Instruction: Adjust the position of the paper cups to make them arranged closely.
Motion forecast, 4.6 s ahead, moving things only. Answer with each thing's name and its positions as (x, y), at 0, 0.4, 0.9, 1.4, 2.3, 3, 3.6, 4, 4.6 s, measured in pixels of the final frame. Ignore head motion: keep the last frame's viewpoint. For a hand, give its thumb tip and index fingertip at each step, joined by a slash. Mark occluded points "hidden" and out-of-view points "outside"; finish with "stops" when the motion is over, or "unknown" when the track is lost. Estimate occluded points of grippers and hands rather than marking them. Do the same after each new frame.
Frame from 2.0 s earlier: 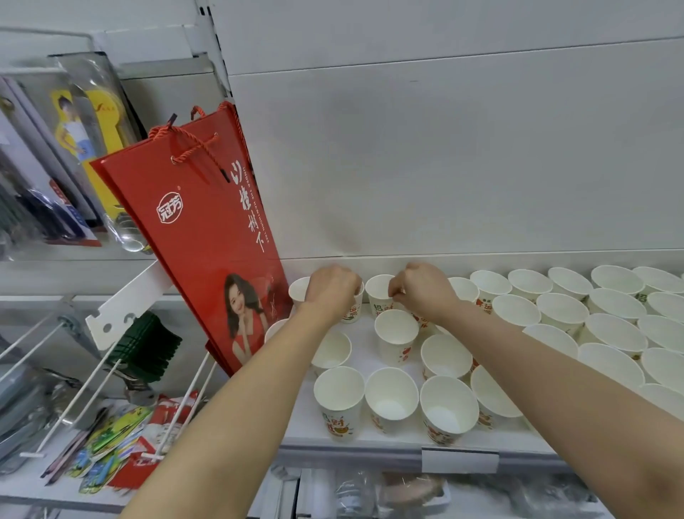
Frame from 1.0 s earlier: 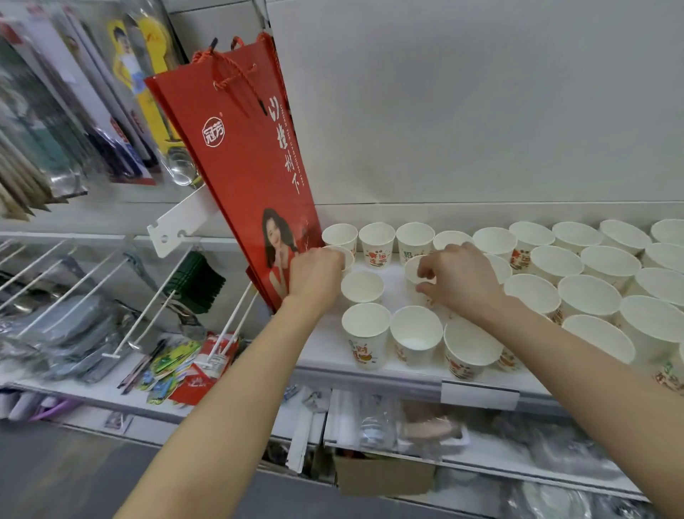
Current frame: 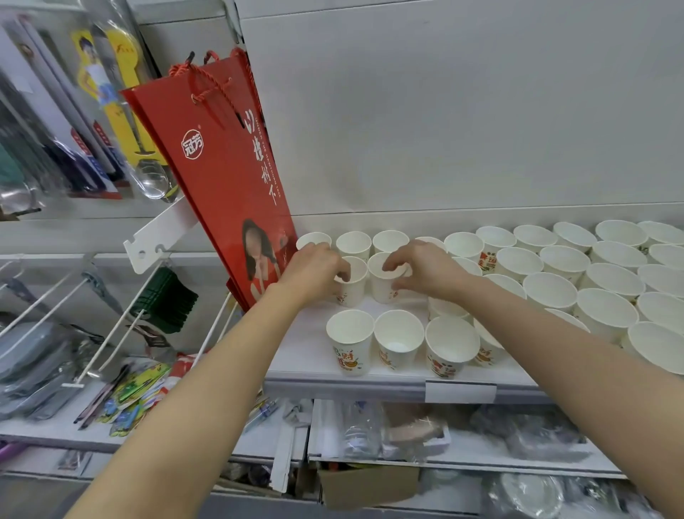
white printed paper cup: (351, 340) (351, 340) (351, 340) (351, 340) (336, 323) (316, 317) (308, 311) (302, 306) (302, 306)
white printed paper cup: (399, 338) (399, 338) (399, 338) (399, 338) (382, 321) (362, 319) (348, 310) stops
white printed paper cup: (452, 346) (452, 346) (452, 346) (452, 346) (452, 346) (452, 346) (452, 346) (452, 346) (421, 328)
white printed paper cup: (487, 347) (487, 347) (487, 347) (487, 347) (487, 347) (487, 347) (487, 347) (498, 348) (513, 350)
left hand: (342, 282)/(346, 277) (352, 282)/(355, 265) (344, 277)/(346, 277) (345, 276)/(346, 268) (340, 330)/(320, 292) (310, 319)/(312, 314) (305, 309)/(296, 302) (409, 332)/(396, 297) (442, 342)/(412, 295)
right hand: (392, 284)/(385, 271) (394, 278)/(389, 275) (398, 278)/(393, 279) (408, 275)/(404, 268) (372, 337)/(386, 303) (352, 328)/(366, 284) (338, 327)/(358, 286) (431, 315)/(440, 288) (491, 357)/(506, 308)

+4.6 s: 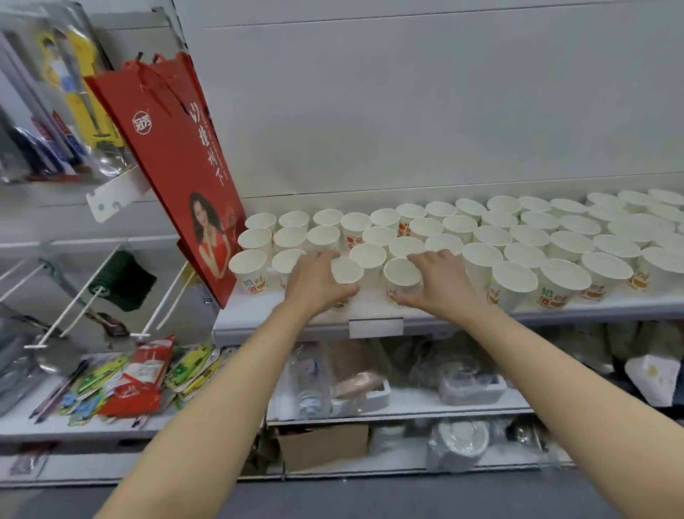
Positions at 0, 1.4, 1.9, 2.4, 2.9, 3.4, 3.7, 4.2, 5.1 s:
white printed paper cup: (345, 279) (319, 263) stops
white printed paper cup: (402, 279) (348, 284) (235, 288) (238, 290) (236, 294) (241, 291) (242, 292) (247, 290) (252, 306)
white printed paper cup: (368, 262) hidden (364, 264) (360, 257) (327, 282) (287, 288) (281, 289) (283, 290) (285, 295)
left hand: (357, 285)/(337, 253) (369, 297)/(344, 247) (256, 291)/(230, 260) (258, 299)/(236, 270) (255, 302)/(234, 273) (258, 301)/(237, 271) (258, 301)/(235, 266) (270, 291)/(243, 257) (295, 260)/(281, 275)
right hand: (394, 293)/(408, 257) (336, 284)/(350, 249) (357, 287)/(362, 240) (355, 270)/(361, 233) (318, 293)/(328, 251) (275, 300)/(297, 262) (271, 300)/(288, 266) (265, 295)/(292, 269) (325, 273)/(322, 268)

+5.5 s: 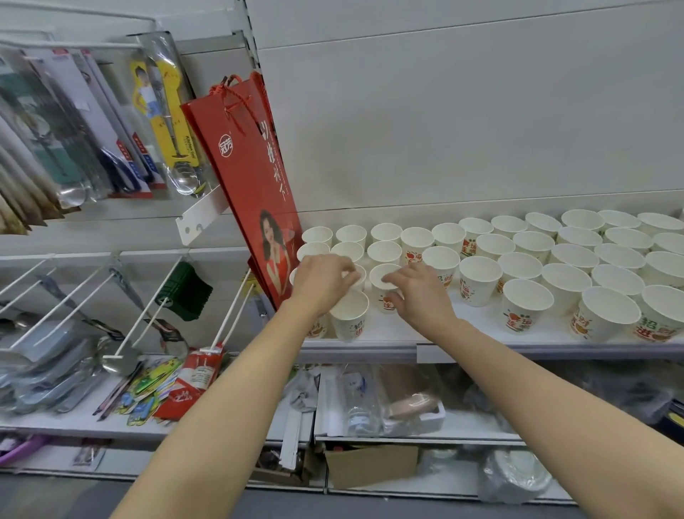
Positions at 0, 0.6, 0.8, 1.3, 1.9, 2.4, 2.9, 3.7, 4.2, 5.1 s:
white printed paper cup: (316, 324) (309, 310) (305, 310) (295, 309) stops
white printed paper cup: (479, 279) (479, 279) (479, 279) (482, 281) (402, 310) (394, 313) (392, 312) stops
white printed paper cup: (525, 304) (525, 304) (525, 304) (529, 306) (483, 305) (471, 306) stops
white printed paper cup: (417, 244) (417, 244) (417, 244) (417, 244) (417, 244) (417, 244) (417, 244) (418, 247) (430, 241) (429, 234)
left hand: (355, 267)/(352, 270) (322, 316)/(316, 310) (351, 293)/(344, 275) (470, 279)/(477, 276) (403, 306)/(399, 307) (397, 311)/(393, 313) (455, 292)/(468, 276) (417, 259)/(425, 230) (430, 251)/(435, 224) (430, 264)/(431, 266)
right hand: (389, 290)/(386, 279) (358, 322)/(356, 314) (400, 310)/(400, 298) (533, 317)/(537, 307) (490, 302)/(487, 299) (476, 302)/(473, 299) (484, 301)/(479, 299) (458, 259)/(445, 216) (459, 251)/(455, 217) (512, 284)/(515, 274)

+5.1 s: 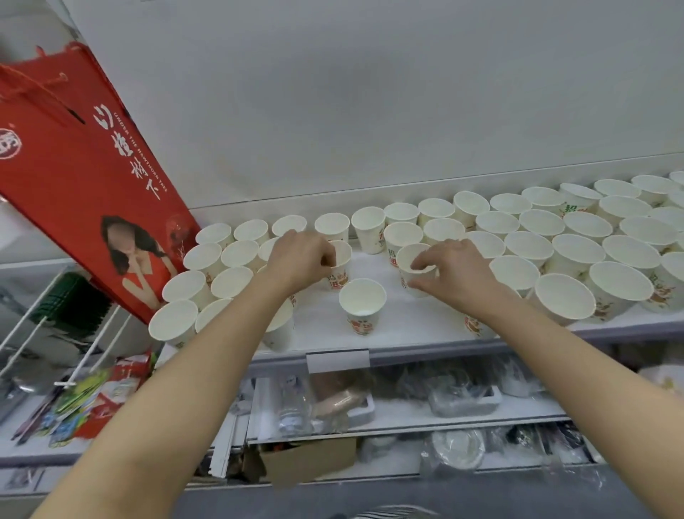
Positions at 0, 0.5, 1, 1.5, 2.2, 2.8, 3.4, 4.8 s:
white printed paper cup: (362, 306) (362, 306) (362, 306) (362, 306) (362, 306) (367, 313) (327, 288) hidden
white printed paper cup: (337, 264) (326, 256) (322, 256) (322, 256) (322, 258) (315, 247) stops
white printed paper cup: (369, 228) (369, 228) (369, 228) (355, 223) stops
white printed paper cup: (415, 265) (368, 259) (364, 267) (364, 267) (353, 253) stops
white printed paper cup: (403, 237) (403, 237) (403, 237) (403, 237) (397, 245) (392, 251) (381, 289) (358, 280)
left hand: (327, 262)/(329, 263) (317, 253)/(318, 254) (318, 222)/(329, 217) (319, 229)/(323, 230) (333, 256)/(328, 250) (384, 296)/(360, 305) (324, 287)/(324, 287) (358, 269)/(359, 259)
right hand: (409, 279)/(414, 268) (376, 264)/(372, 266) (385, 222)/(374, 218) (371, 226)/(361, 226) (365, 264)/(361, 254) (404, 247)/(398, 251) (384, 279)/(381, 281) (388, 284)/(391, 277)

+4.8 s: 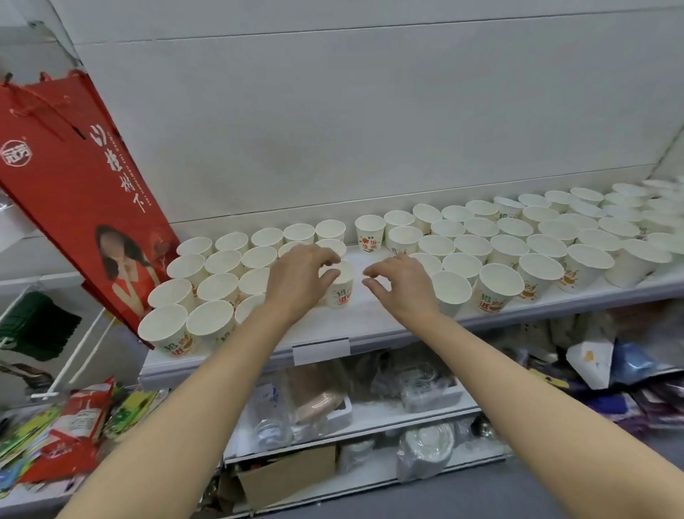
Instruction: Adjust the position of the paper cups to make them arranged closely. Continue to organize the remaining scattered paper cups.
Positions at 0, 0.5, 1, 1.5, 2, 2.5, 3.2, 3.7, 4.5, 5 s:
white printed paper cup: (450, 292) (452, 297) (433, 294) (343, 303) (307, 311) (305, 311) (302, 313) (304, 325) stops
white printed paper cup: (497, 288) (501, 290) (493, 287) (444, 301) (360, 302) (348, 300) (342, 308) stops
left hand: (338, 265)/(338, 257) (452, 299)/(451, 291) (429, 287)/(427, 290) (340, 298)/(340, 298) (320, 310)/(316, 304) (291, 310)/(293, 307) (290, 313)/(290, 308) (337, 289)/(338, 279) (348, 216)/(353, 217) (347, 212)/(346, 209)
right hand: (364, 276)/(366, 271) (505, 319)/(506, 314) (507, 293)/(507, 282) (457, 304)/(457, 298) (363, 301)/(361, 298) (352, 300)/(350, 298) (354, 309)/(350, 304) (411, 289)/(411, 282) (431, 215)/(427, 217) (413, 217)/(406, 215)

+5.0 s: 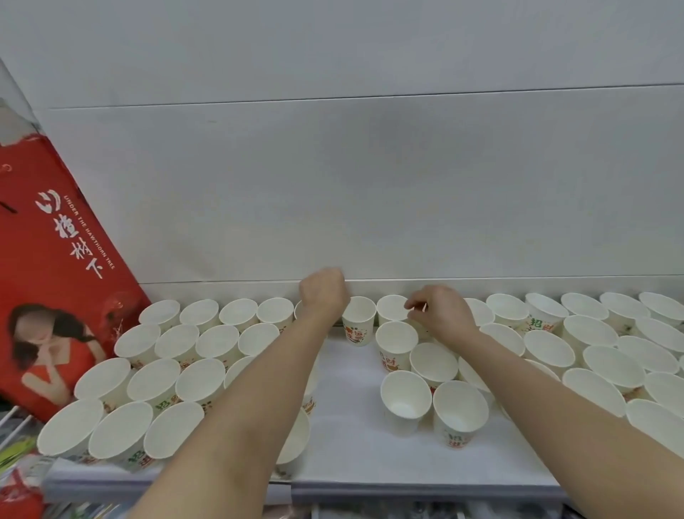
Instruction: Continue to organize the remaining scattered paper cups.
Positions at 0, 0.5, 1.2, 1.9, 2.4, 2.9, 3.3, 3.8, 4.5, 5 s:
white printed paper cup: (397, 346) (397, 346) (397, 346) (398, 343) (355, 347) (347, 346) (346, 355) (353, 365) (352, 354) (352, 354)
white printed paper cup: (434, 365) (434, 365) (434, 365) (432, 365) (425, 362) (434, 373) (394, 345) (388, 345) (393, 353) (393, 353)
white printed paper cup: (405, 400) (405, 400) (405, 400) (405, 400) (405, 400) (405, 400) (405, 400) (405, 400) (383, 403) (355, 417)
white printed paper cup: (460, 413) (460, 413) (460, 413) (460, 413) (460, 413) (460, 413) (460, 413) (460, 413) (459, 423) (416, 399)
left hand: (335, 291)/(336, 285) (338, 288)/(339, 286) (370, 318)/(376, 311) (390, 332)/(394, 329) (343, 341)/(348, 340) (336, 340)/(341, 339) (335, 349)/(340, 351) (373, 365)/(376, 355) (386, 400)/(385, 401) (357, 436)/(358, 404)
right hand: (413, 310)/(406, 306) (412, 313)/(405, 309) (419, 327)/(413, 326) (450, 368)/(448, 364) (443, 380)/(441, 373) (448, 370)/(445, 374) (410, 349)/(402, 347) (400, 353)/(396, 346) (471, 440)/(468, 435) (424, 402)/(419, 403)

